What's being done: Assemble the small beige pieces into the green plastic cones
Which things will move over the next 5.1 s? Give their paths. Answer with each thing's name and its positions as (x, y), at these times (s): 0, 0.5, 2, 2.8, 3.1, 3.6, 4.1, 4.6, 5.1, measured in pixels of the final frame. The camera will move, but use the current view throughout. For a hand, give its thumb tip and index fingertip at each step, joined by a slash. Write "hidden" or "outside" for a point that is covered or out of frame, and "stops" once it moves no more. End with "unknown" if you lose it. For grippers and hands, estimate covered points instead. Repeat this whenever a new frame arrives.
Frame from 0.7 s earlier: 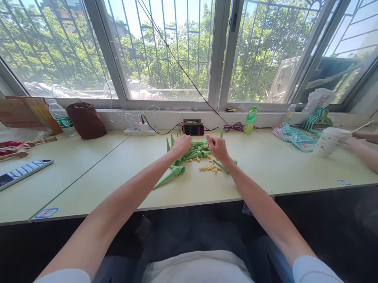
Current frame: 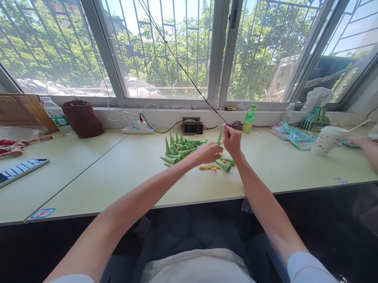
green plastic cone: (229, 161) (231, 162) (188, 130) (183, 143) (182, 144) (185, 145) stops
green plastic cone: (223, 166) (223, 166) (223, 166) (215, 166) (216, 152) (216, 159) (213, 161) stops
small beige piece: hidden hidden hidden hidden hidden hidden hidden (212, 171) (203, 152)
left hand: (220, 156)/(221, 155) (230, 165)/(231, 161) (194, 136)/(187, 135) (192, 146)/(184, 145) (192, 147)/(185, 146) (193, 150)/(187, 146) (193, 149)/(189, 142) stops
right hand: (224, 125)/(226, 137) (228, 123)/(228, 136) (208, 159)/(215, 158) (216, 169)/(216, 165) (213, 152)/(215, 151) (215, 157)/(215, 157) (213, 165)/(217, 163) (215, 175)/(216, 172) (203, 154)/(204, 154)

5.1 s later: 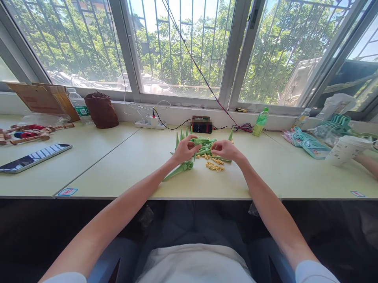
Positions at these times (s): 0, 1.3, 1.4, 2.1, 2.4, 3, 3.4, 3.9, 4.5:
green plastic cone: (196, 143) (199, 151) (199, 150) (203, 152) stops
small beige piece: (211, 151) (206, 156) (206, 154) (207, 142) (207, 141) (203, 145) (206, 143) (204, 144) (208, 142)
left hand: (203, 146)/(199, 140) (202, 146)/(199, 140) (202, 144)/(197, 142) (202, 144)/(197, 149) stops
right hand: (211, 152)/(212, 152) (207, 156)/(209, 157) (207, 154)/(208, 156) (207, 143)/(206, 144) (207, 142)/(208, 144) (204, 146)/(205, 147) (207, 143)/(207, 144) (206, 145)/(206, 146) (208, 142)/(208, 144)

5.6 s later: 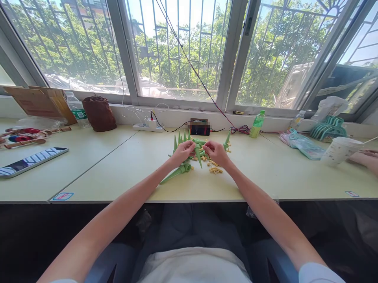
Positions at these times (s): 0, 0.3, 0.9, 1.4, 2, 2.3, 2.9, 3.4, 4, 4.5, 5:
green plastic cone: (198, 155) (197, 155) (197, 155) (197, 155) (197, 154) (199, 153) (200, 144) (200, 152) (201, 142) (201, 148) (199, 151)
left hand: (198, 144)/(196, 148) (197, 143)/(195, 148) (198, 145)/(195, 150) (199, 145)/(196, 150) (201, 150)/(198, 144) (202, 151)/(199, 143) (196, 141)/(195, 146) (200, 147)/(200, 144) (200, 149)/(199, 140) (201, 151)/(202, 146) (201, 147)/(200, 146)
right hand: (203, 146)/(205, 149) (202, 150)/(201, 147) (202, 149)/(204, 156) (202, 148)/(207, 157) (202, 146)/(207, 155) (203, 146)/(207, 154) (205, 143)/(207, 151) (204, 146)/(209, 153) (205, 143)/(210, 151) (203, 145)/(209, 153) (204, 147)/(206, 153)

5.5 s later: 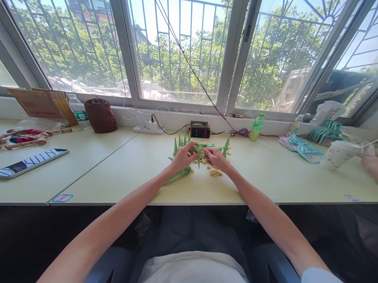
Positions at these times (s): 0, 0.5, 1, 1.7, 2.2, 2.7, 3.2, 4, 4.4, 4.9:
green plastic cone: (199, 155) (198, 150) (198, 150) (200, 144) (199, 152) (200, 158) (201, 147) (200, 153) (199, 147) (201, 149)
left hand: (203, 155)/(199, 147) (196, 143)/(194, 159) (197, 144)/(192, 161) (200, 151)/(198, 150) (199, 146)/(197, 161) (202, 154)/(195, 155) (200, 151)/(197, 149) (199, 148)/(196, 162) (202, 156)/(200, 154) (197, 145)/(197, 156)

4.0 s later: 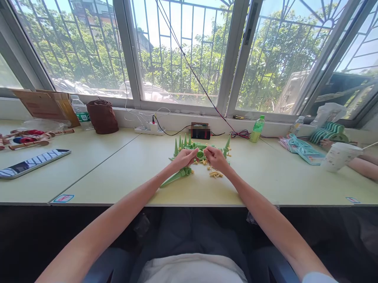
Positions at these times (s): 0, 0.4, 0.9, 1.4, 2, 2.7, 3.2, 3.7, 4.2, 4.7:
left hand: (199, 150)/(196, 163) (202, 157)/(200, 156) (198, 147)/(197, 158) (202, 153)/(196, 162) (201, 154)/(198, 153) (201, 151)/(194, 161) (201, 156)/(203, 153) (199, 148)/(200, 153) (201, 151)/(198, 150) (202, 154)/(199, 149)

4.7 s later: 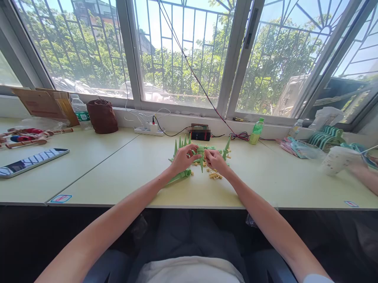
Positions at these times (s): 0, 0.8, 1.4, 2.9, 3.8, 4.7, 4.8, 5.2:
green plastic cone: (201, 160) (197, 160) (197, 161) (194, 159) (194, 159) (194, 159) (194, 159) (194, 155)
small beige piece: hidden hidden hidden hidden (194, 173) (194, 171) (195, 167) (205, 151)
left hand: (202, 155)/(199, 150) (201, 152)/(197, 154) (202, 152)/(197, 155) (200, 149)/(196, 149) stops
right hand: (203, 149)/(208, 158) (200, 154)/(205, 162) (200, 155)/(205, 162) (195, 172)/(195, 169) (194, 174)/(192, 171) (194, 170)/(193, 171) (195, 168)/(194, 168) (205, 150)/(206, 152)

